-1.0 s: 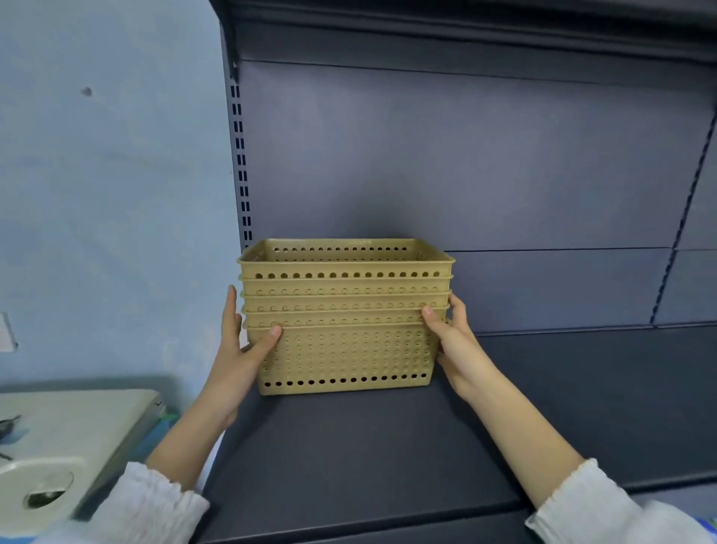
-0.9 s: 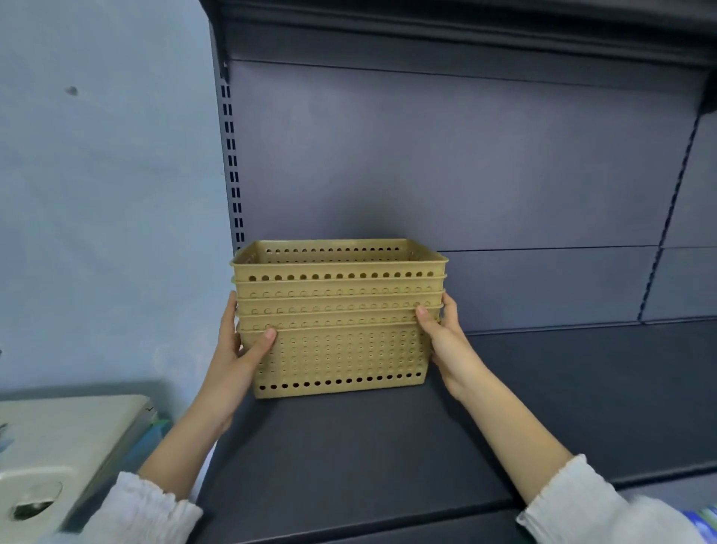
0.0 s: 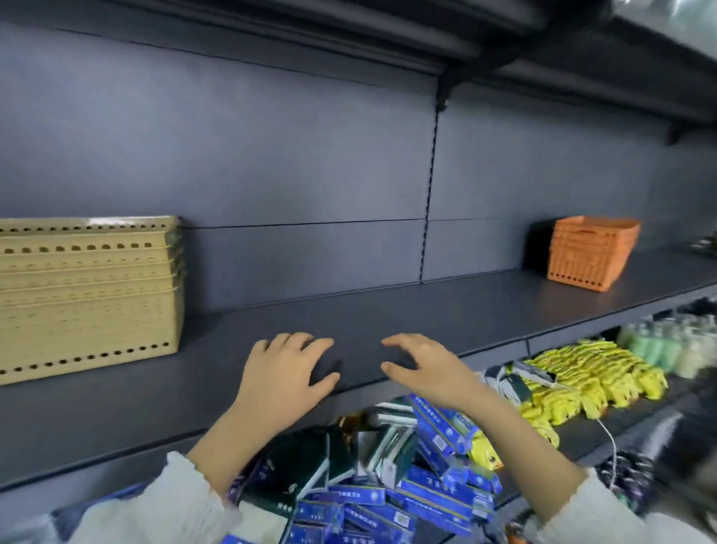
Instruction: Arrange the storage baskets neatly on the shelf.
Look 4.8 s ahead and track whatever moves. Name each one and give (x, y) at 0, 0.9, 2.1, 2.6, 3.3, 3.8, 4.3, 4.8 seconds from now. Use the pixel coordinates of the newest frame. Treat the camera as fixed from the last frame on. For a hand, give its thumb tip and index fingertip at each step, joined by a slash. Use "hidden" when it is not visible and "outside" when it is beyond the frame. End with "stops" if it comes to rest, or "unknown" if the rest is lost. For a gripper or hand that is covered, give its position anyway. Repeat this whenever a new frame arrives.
stack of orange perforated baskets: (592, 254) (592, 254) (604, 252) (592, 252) (583, 256) (528, 286) (416, 301) (328, 284)
left hand: (333, 378)/(324, 356) (563, 305)/(549, 281) (624, 255)/(579, 232) (591, 249)/(564, 237) (589, 252)/(557, 236) (557, 285)/(524, 263) (422, 298)/(377, 279) (307, 279)/(263, 259)
right hand: (378, 363)/(377, 343) (605, 321)/(606, 294) (634, 238)/(641, 236) (641, 242)/(628, 233) (635, 239)/(617, 228) (580, 261)/(559, 239) (473, 269)/(450, 249) (378, 260)/(375, 243)

